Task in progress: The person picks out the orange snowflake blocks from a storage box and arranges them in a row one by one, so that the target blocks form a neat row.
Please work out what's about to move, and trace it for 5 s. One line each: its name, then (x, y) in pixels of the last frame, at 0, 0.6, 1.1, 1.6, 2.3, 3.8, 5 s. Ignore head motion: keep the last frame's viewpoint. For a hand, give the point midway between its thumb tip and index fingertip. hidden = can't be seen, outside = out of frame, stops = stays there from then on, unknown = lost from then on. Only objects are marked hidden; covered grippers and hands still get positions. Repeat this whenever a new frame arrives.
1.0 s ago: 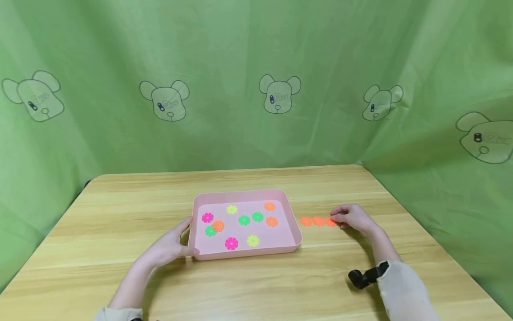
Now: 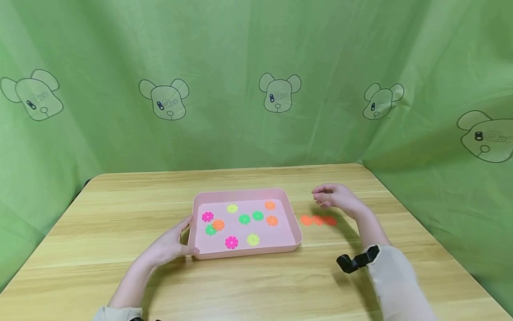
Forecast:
orange snowflake block: (218, 225) (218, 225) (218, 225) (218, 225) (218, 225) (219, 221) (240, 201)
right hand: (325, 193) (291, 186) (263, 190) (243, 202) (231, 216) (234, 217) (256, 199)

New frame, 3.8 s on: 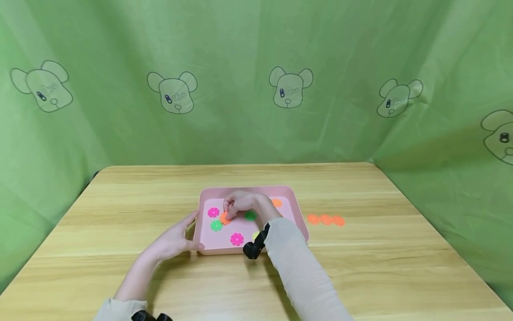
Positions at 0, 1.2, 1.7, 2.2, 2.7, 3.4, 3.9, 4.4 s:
orange snowflake block: (225, 218) (248, 199) (273, 193) (304, 194) (331, 200) (352, 215) stops
right hand: (241, 214) (264, 197) (288, 191) (319, 192) (346, 199) (367, 213) stops

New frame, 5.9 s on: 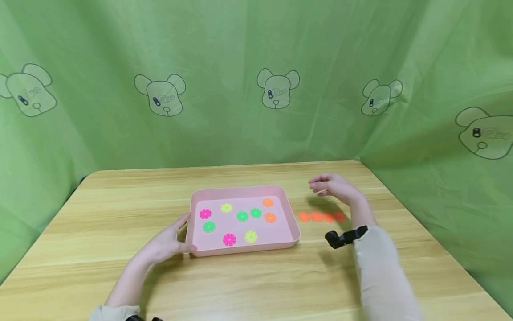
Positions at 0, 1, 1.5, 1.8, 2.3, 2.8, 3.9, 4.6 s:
orange snowflake block: (268, 202) (268, 202) (267, 202) (266, 202) (262, 205) (260, 205) (271, 191) (299, 188)
right hand: (323, 184) (281, 193) (281, 200) (280, 202) (275, 203) (273, 202) (283, 189) (312, 187)

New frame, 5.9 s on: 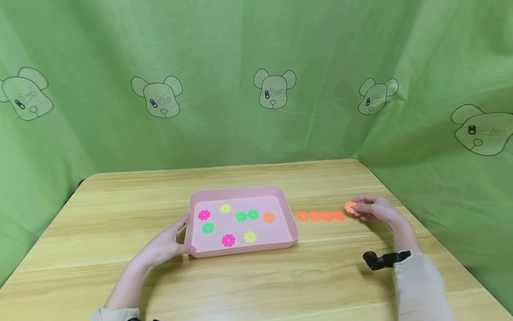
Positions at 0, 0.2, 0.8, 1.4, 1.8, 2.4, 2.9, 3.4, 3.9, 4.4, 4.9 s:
right hand: (362, 205) (365, 208) (362, 210) (362, 210) (363, 209) (346, 190) (312, 180) (281, 187) (276, 206) (280, 216) (281, 217)

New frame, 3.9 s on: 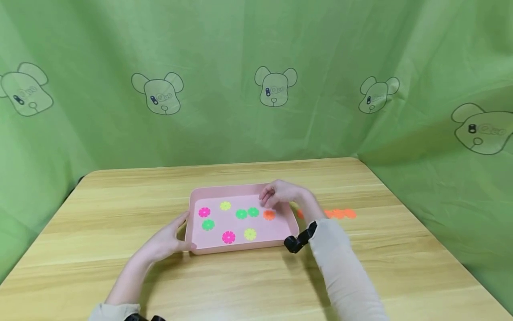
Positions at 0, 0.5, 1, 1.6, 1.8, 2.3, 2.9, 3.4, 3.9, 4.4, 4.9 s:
orange snowflake block: (269, 215) (268, 214) (268, 214) (265, 212) (264, 210) (266, 204) (287, 202) (318, 202) (342, 200) (359, 205) (364, 211)
right hand: (276, 203) (280, 213) (281, 215) (277, 211) (275, 209) (278, 202) (298, 200) (328, 200) (352, 198) (368, 201) (373, 206)

